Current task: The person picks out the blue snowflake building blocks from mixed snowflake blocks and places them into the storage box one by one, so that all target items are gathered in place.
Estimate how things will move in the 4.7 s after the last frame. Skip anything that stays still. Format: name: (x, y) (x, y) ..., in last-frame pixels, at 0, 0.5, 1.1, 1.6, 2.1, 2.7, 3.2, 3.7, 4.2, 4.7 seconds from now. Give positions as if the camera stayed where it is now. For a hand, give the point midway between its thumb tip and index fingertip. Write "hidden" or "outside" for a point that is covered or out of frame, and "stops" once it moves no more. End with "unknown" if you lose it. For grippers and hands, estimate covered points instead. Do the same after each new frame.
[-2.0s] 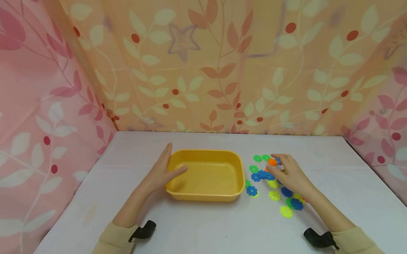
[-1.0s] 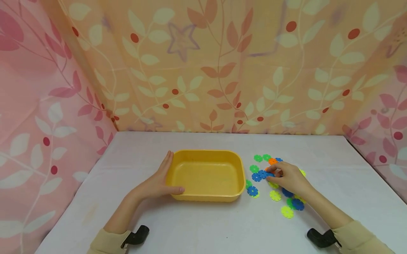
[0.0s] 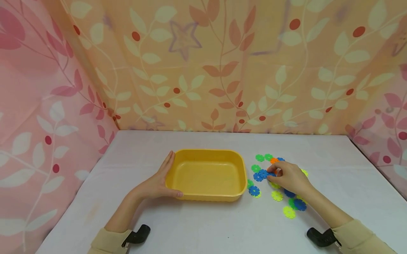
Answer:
blue snowflake block: (263, 173) (263, 171) (218, 158) (199, 171) (196, 173) (188, 170) stops
right hand: (268, 177) (268, 174) (223, 160) (202, 172) (198, 174) (191, 171) (189, 169) (212, 162) (255, 166) (259, 190)

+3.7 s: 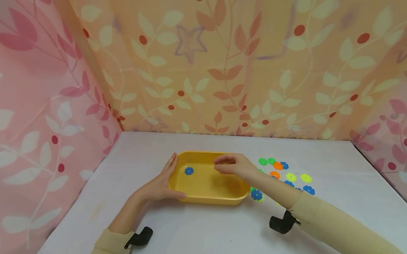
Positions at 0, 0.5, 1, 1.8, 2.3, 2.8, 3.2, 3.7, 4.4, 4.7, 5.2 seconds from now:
blue snowflake block: (257, 195) (257, 195) (257, 195) (256, 194) (255, 193) (257, 191) (254, 174) (222, 165) (204, 175) (202, 173) (201, 172)
right hand: (215, 165) (258, 170) (262, 194) (261, 196) (261, 197) (262, 195) (259, 179) (226, 168) (206, 176) (204, 174) (203, 173)

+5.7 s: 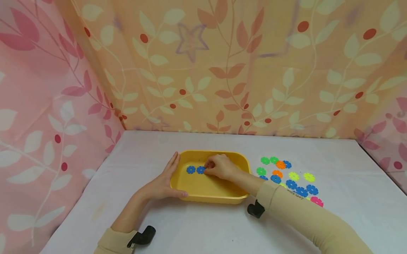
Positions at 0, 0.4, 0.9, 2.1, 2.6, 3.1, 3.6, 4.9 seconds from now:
blue snowflake block: (264, 179) (264, 179) (264, 179) (264, 179) (264, 180) (264, 180) (263, 169) (212, 172)
right hand: (204, 171) (208, 169) (247, 166) (268, 182) (268, 182) (268, 182) (268, 173) (215, 173)

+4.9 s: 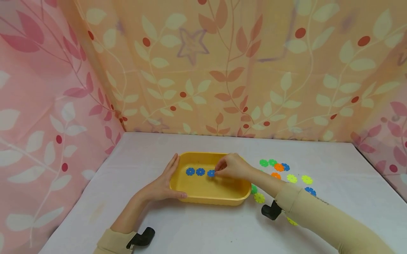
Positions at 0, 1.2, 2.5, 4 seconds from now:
right hand: (214, 174) (212, 173) (277, 174) (276, 185)

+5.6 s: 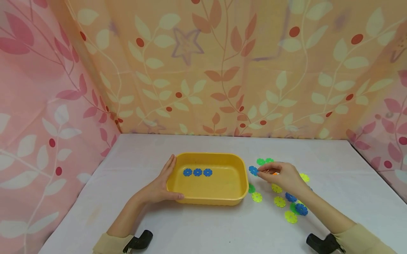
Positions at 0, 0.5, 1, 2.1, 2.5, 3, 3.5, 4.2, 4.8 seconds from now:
blue snowflake block: (253, 171) (230, 168) (216, 173) stops
right hand: (258, 174) (234, 171) (219, 175) (221, 176) (220, 172) (250, 169) (282, 180) (288, 188) (287, 188)

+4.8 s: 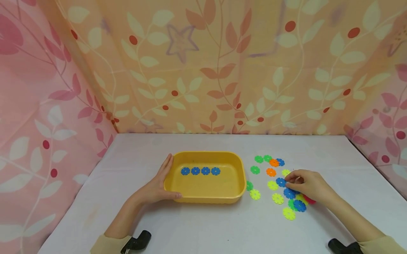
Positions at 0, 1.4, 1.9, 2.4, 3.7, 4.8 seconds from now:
blue snowflake block: (281, 182) (253, 169) (229, 168) (220, 168) (225, 171) (225, 172)
right hand: (286, 185) (258, 172) (234, 170) (224, 171) (229, 171) (244, 165)

